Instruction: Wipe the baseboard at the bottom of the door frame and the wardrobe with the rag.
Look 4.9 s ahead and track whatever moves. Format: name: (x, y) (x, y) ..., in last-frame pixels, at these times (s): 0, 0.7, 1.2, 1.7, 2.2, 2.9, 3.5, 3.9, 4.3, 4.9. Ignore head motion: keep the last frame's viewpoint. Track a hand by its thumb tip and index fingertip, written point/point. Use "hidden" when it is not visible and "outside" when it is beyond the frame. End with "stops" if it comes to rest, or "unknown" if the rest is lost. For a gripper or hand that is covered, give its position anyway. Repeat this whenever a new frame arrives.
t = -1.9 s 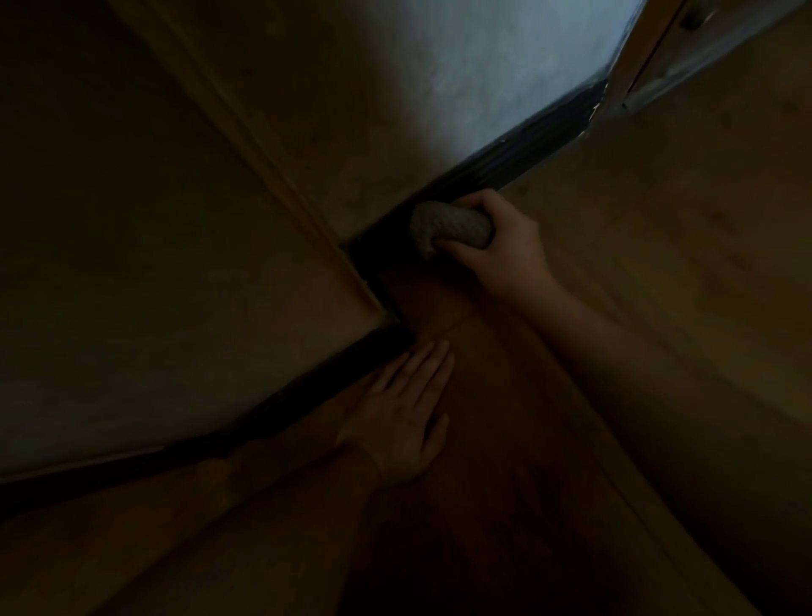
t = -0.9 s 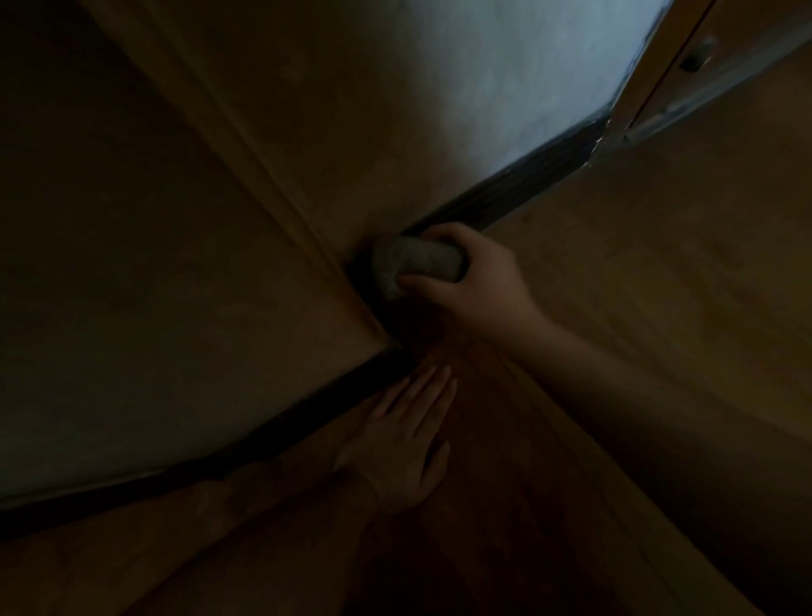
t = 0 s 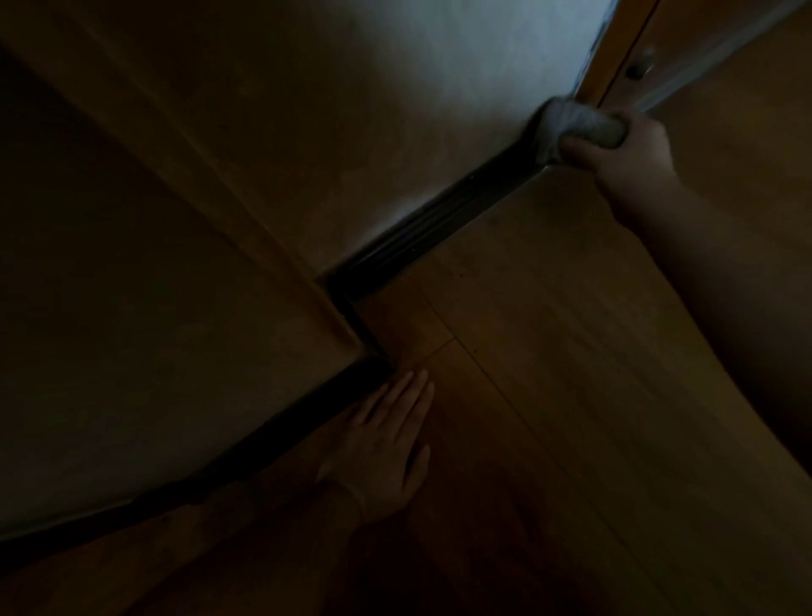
gray textured rag: (575, 124) (527, 431) (515, 436) (507, 440) (509, 439) hidden hidden hidden hidden hidden
right hand: (559, 141)/(587, 120) (521, 453)/(533, 398) (513, 458)/(542, 404) (511, 466)/(532, 408) (515, 465)/(531, 411) unknown

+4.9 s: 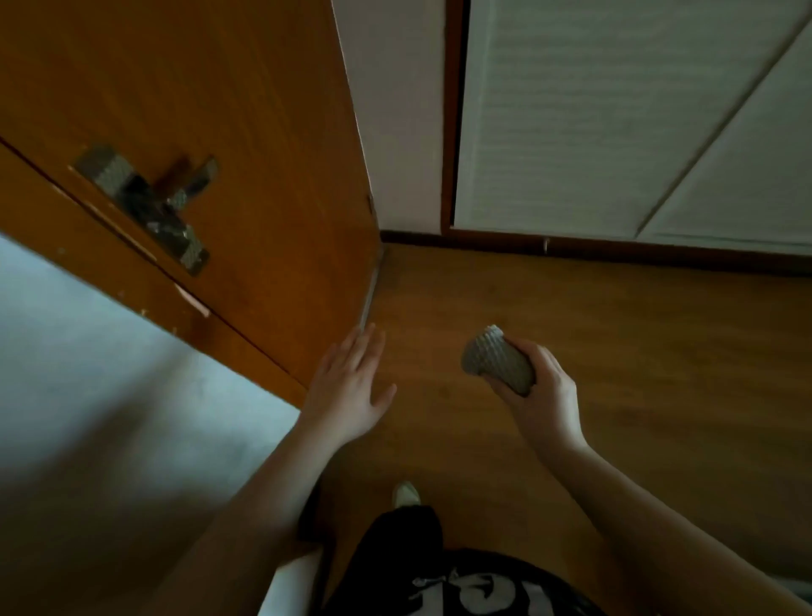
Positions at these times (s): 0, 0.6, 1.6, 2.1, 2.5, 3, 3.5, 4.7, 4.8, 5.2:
gray textured rag: (497, 358) (514, 226) (442, 148) (422, 200) (413, 231) (404, 249) (384, 243) (464, 251) (471, 252) (485, 252)
left hand: (398, 382)/(380, 331) (440, 250)/(427, 218) (390, 193)/(381, 167) (398, 244)/(390, 222) (401, 283)/(394, 258) (399, 299)/(391, 272) (398, 302)/(391, 274) (433, 301)/(443, 274) stops
right hand: (487, 380)/(506, 339) (505, 240)/(522, 209) (436, 157)/(448, 141) (419, 207)/(425, 193) (410, 236)/(416, 225) (403, 252)/(408, 244) (384, 246)/(390, 242) (463, 255)/(471, 250) (470, 255)/(477, 249) (481, 255)/(492, 254)

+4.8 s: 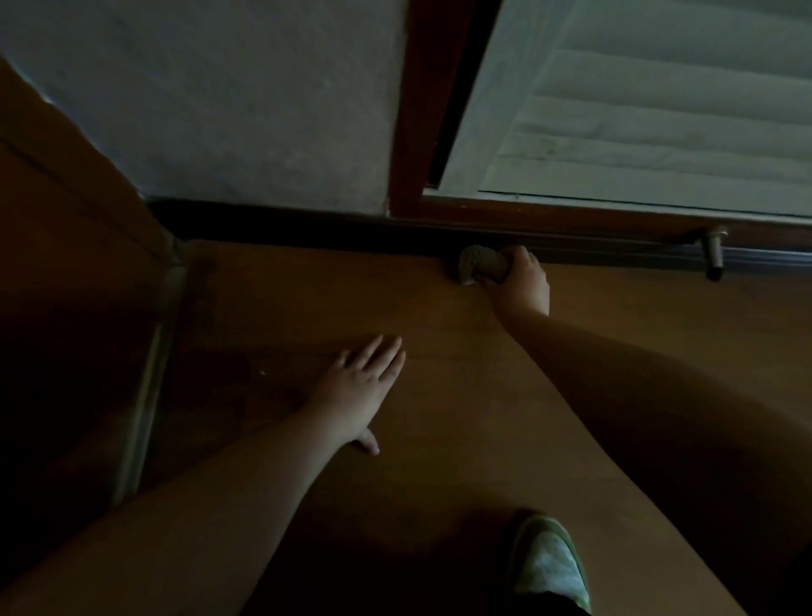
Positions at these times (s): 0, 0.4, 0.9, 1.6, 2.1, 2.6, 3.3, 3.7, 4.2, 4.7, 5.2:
gray textured rag: (483, 263) (526, 264) (294, 273) (167, 224) (265, 232) (453, 248) (491, 257) (230, 243) (159, 201) (369, 222) (570, 248)
left hand: (376, 444)/(402, 344) (386, 432)/(395, 339) (302, 409)/(260, 336) (250, 454)/(213, 360) (314, 434)/(296, 335) (352, 435)/(348, 329) (330, 412)/(288, 327) (287, 440)/(234, 348) (283, 438)/(237, 354) (382, 419)/(372, 324) (427, 440)/(444, 339)
right hand: (480, 276)/(501, 255) (517, 277)/(545, 269) (288, 289)/(315, 264) (161, 238)/(194, 221) (260, 245)/(286, 224) (443, 260)/(466, 241) (480, 269)/(512, 261) (221, 261)/(250, 233) (154, 213)/(194, 206) (365, 232)/(388, 218) (564, 259)/(590, 250)

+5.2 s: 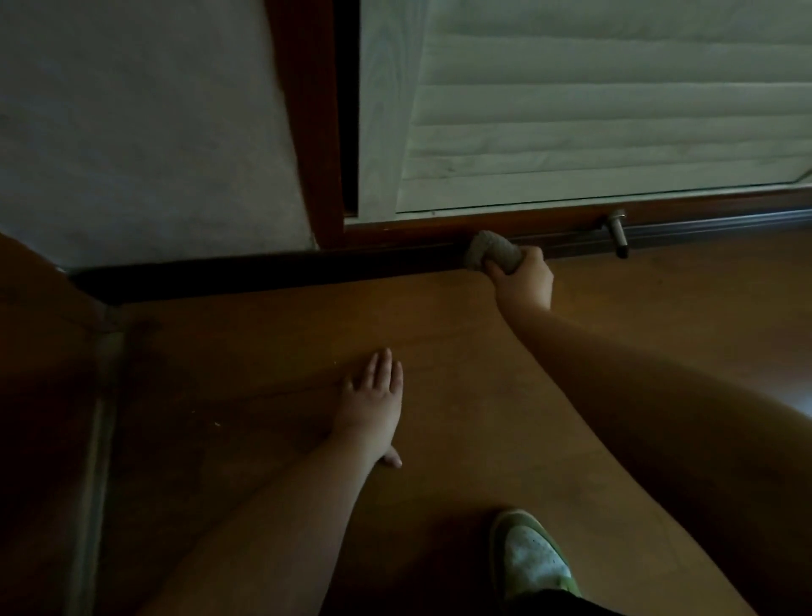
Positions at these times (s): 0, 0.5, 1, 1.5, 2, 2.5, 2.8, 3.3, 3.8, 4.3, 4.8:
gray textured rag: (494, 250) (525, 287) (444, 277) (559, 265) (514, 277) (455, 262) (536, 255) (598, 250) (428, 259) (545, 241) (620, 249)
left hand: (394, 458)/(395, 356) (400, 453)/(394, 354) (455, 422)/(424, 337) stops
right hand: (489, 262)/(512, 250) (516, 303)/(537, 279) (442, 289)/(458, 271) (552, 277)/(568, 260) (504, 292)/(523, 274) (452, 278)/(469, 259) (526, 266)/(545, 254) (586, 254)/(596, 265) (426, 271)/(443, 251) (537, 254)/(558, 239) (609, 262)/(636, 248)

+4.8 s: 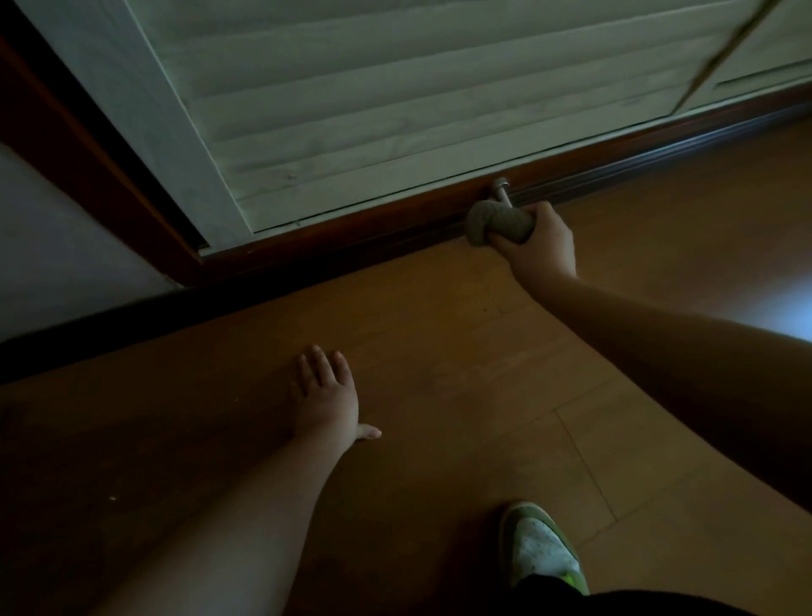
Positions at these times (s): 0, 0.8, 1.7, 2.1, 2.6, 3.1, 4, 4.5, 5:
gray textured rag: (499, 222) (616, 333) (563, 296) (529, 268) (507, 255) (476, 237) (573, 203) (556, 224) (522, 207)
left hand: (377, 429)/(333, 348) (437, 430)/(430, 336) (467, 344)/(445, 302) (467, 340)/(449, 297) (476, 372)/(460, 284) (472, 371)/(452, 289) (518, 355)/(464, 286) (523, 339)/(466, 287) (521, 339)/(465, 285)
right hand: (490, 238)/(515, 217) (604, 351)/(623, 320) (558, 299)/(567, 286) (521, 278)/(533, 258) (498, 268)/(515, 253) (473, 250)/(488, 232) (572, 216)/(584, 194) (556, 237)/(567, 214) (522, 219)/(531, 199)

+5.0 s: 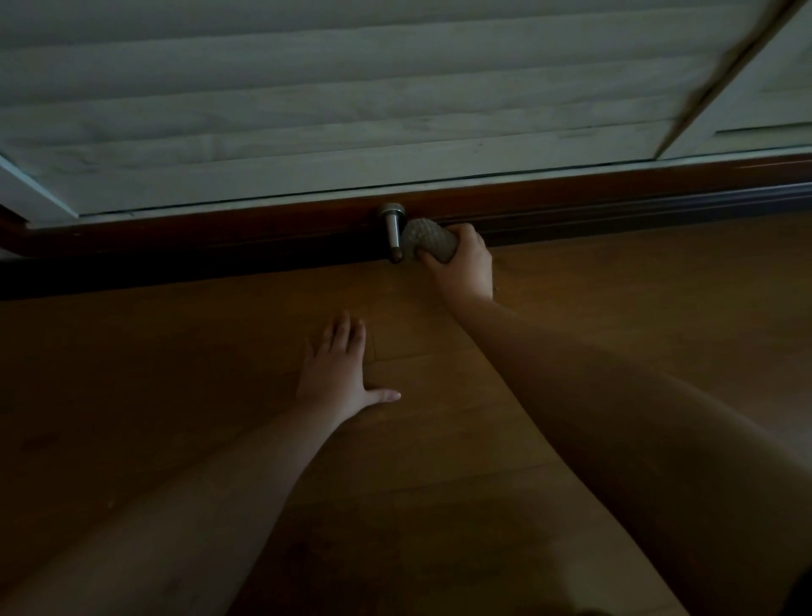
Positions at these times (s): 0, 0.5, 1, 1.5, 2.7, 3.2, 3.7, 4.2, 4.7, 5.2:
gray textured rag: (429, 239) (551, 230) (495, 233) (426, 226) (512, 256) (479, 254) (602, 250) (782, 155) outside (736, 220)
left hand: (400, 392)/(358, 315) (397, 389)/(358, 314) (399, 389)/(359, 315) (398, 388)/(358, 315) (392, 390)/(365, 315) (368, 371)/(359, 312) (382, 407)/(370, 313) (464, 476)/(367, 320) (611, 372)/(469, 226) (650, 401)/(584, 321)
right hand: (424, 253)/(445, 231) (540, 245)/(568, 225) (485, 242)/(513, 221) (423, 234)/(439, 211) (510, 269)/(525, 234) (474, 264)/(494, 244) (581, 265)/(614, 226) (777, 184)/(786, 118) outside (737, 232)/(738, 203)

